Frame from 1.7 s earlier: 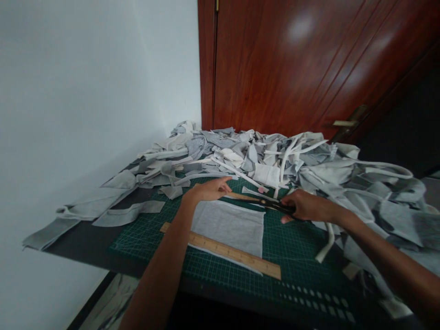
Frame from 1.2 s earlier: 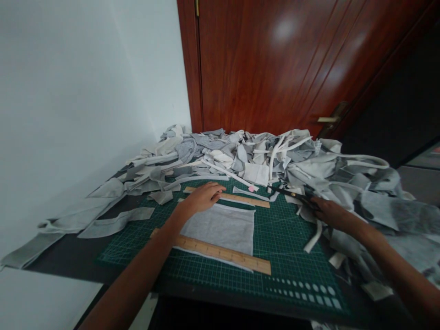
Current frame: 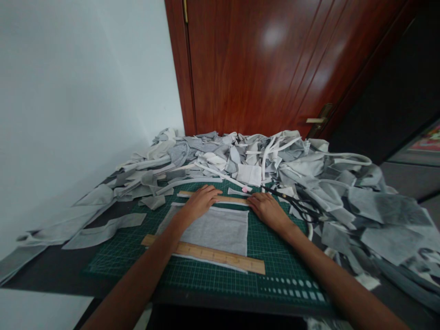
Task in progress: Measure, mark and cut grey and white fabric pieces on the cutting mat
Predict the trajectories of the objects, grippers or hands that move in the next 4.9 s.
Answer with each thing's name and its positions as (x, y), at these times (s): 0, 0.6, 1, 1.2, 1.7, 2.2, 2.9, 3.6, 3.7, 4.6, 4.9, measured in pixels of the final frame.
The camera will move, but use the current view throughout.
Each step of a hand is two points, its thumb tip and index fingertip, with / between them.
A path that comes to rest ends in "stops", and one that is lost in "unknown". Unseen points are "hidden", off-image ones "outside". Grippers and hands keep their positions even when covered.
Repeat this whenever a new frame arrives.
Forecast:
wooden ruler: (221, 199) (221, 200) (222, 196) (222, 195) (241, 192) (257, 182) (255, 175) (239, 177) (235, 179) (213, 216) (209, 219)
thin grey fabric strip: hidden hidden (217, 200) (217, 200) (217, 200) (214, 199) (211, 188) (192, 192) stops
left hand: (216, 200)/(222, 195) (216, 200)/(223, 195) (216, 200)/(223, 194) (216, 200)/(223, 194) (216, 200)/(221, 191) (206, 200)/(212, 186) (209, 182)/(207, 180) (190, 172)/(193, 172) (190, 172)/(192, 171) (205, 252)/(211, 252) (205, 254)/(213, 255)
right hand: (249, 204)/(248, 203) (250, 204)/(247, 202) (254, 200)/(249, 199) (252, 201)/(248, 199) (273, 192)/(264, 189) (292, 187)/(282, 183) (290, 187)/(281, 182) (284, 189)/(275, 185) (281, 190)/(272, 186) (254, 226)/(242, 220) (242, 231)/(235, 223)

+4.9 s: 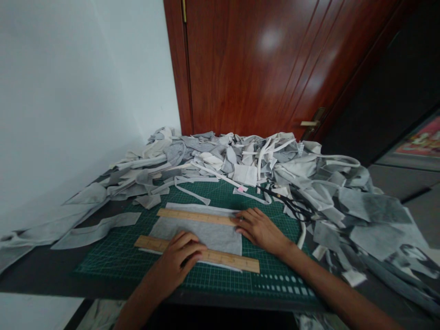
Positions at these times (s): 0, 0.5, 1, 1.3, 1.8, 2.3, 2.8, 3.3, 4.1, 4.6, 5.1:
wooden ruler: (205, 218) (206, 216) (210, 208) (211, 206) (212, 215) (217, 204) (210, 224) (210, 219) (215, 210) stops
left hand: (201, 253)/(208, 254) (201, 254)/(206, 257) (201, 252)/(209, 252) (201, 252)/(208, 252) (201, 252)/(209, 249) (199, 252)/(211, 244) (200, 252)/(210, 246) (200, 253)/(211, 248) (201, 253)/(211, 249) (210, 208)/(214, 210) (207, 206)/(210, 205)
right hand: (238, 230)/(231, 222) (223, 221)/(218, 216) (227, 212)/(222, 210) (227, 209)/(222, 207) (227, 222)/(223, 216) (235, 209)/(232, 208) (229, 228)/(217, 222) (228, 225)/(217, 219) (226, 215)/(220, 209) (228, 217)/(226, 203) (241, 212)/(239, 207)

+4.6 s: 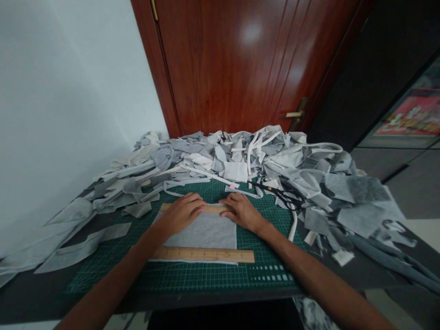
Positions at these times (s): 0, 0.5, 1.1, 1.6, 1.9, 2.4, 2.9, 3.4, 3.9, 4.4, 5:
pink tailor's chalk: (232, 186) (232, 186) (232, 186) (231, 186) (231, 185) (225, 193) (209, 207) (209, 206) (211, 207) (222, 208) (238, 208)
right hand: (221, 216)/(219, 203) (233, 210)/(231, 205) (238, 197)/(236, 195) (232, 190)/(230, 189) (232, 187)/(231, 187) (227, 197)/(224, 197) (211, 208)/(209, 209) (212, 209)/(210, 210) (213, 210)/(210, 209) (224, 210)/(220, 209) (239, 210)/(237, 210)

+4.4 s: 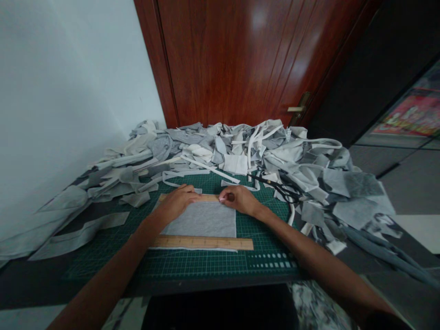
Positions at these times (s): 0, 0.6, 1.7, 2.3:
pink tailor's chalk: (221, 200) (237, 200) (192, 198) (188, 199)
left hand: (195, 198)/(202, 200) (195, 198)/(202, 199) (187, 200)/(193, 197) (185, 199)/(191, 197)
right hand: (223, 202)/(220, 201) (239, 201)/(236, 201) (194, 202)/(191, 202) (190, 202)/(187, 202)

